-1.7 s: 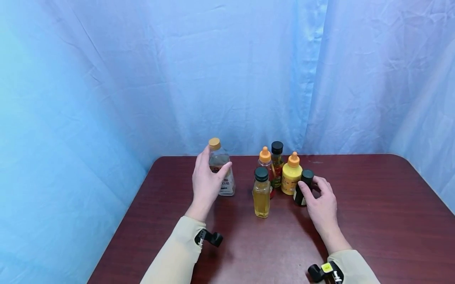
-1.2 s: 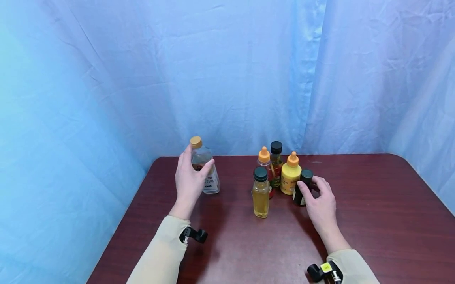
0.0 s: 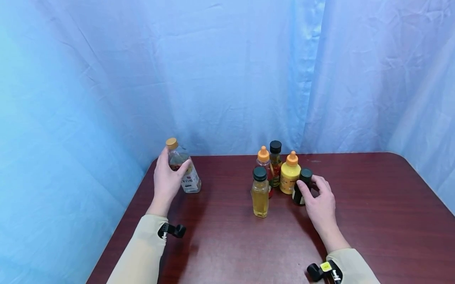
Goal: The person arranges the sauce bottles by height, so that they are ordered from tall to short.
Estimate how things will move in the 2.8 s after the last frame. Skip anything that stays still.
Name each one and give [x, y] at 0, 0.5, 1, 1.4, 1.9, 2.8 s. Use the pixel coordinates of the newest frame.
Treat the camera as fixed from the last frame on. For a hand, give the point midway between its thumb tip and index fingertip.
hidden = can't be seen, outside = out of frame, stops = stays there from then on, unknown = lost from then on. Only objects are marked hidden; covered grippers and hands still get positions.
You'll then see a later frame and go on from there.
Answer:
left hand: [183, 152] [183, 153] [180, 154] [191, 153] [219, 149] [259, 140]

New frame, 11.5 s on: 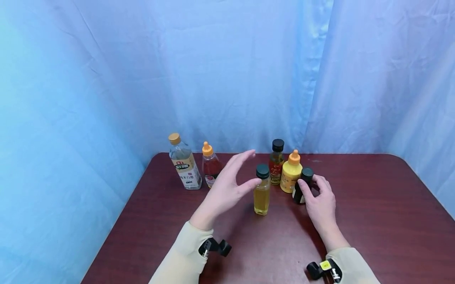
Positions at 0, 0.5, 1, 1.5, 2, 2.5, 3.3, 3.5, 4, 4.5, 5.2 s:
olive oil bottle with green cap: [262, 192] [262, 192] [262, 192] [261, 192] [257, 189] [246, 180] [234, 172] stops
left hand: [261, 166] [268, 170] [269, 173] [269, 173] [263, 169] [250, 159] [237, 152] [239, 151] [240, 152] [240, 151] [237, 151]

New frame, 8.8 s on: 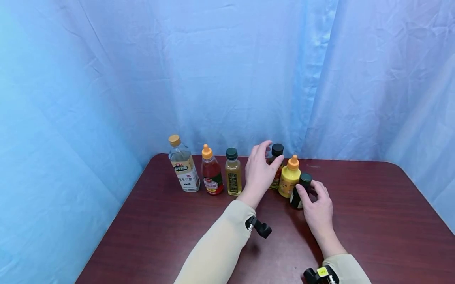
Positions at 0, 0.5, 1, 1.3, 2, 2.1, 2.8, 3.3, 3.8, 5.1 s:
red-labeled glass bottle with black cap: [276, 168] [277, 168] [276, 168] [276, 168] [269, 174] [267, 176] [261, 177] stops
left hand: [281, 149] [282, 149] [282, 150] [281, 150] [275, 156] [273, 157] [266, 160] [264, 161] [262, 161] [260, 160]

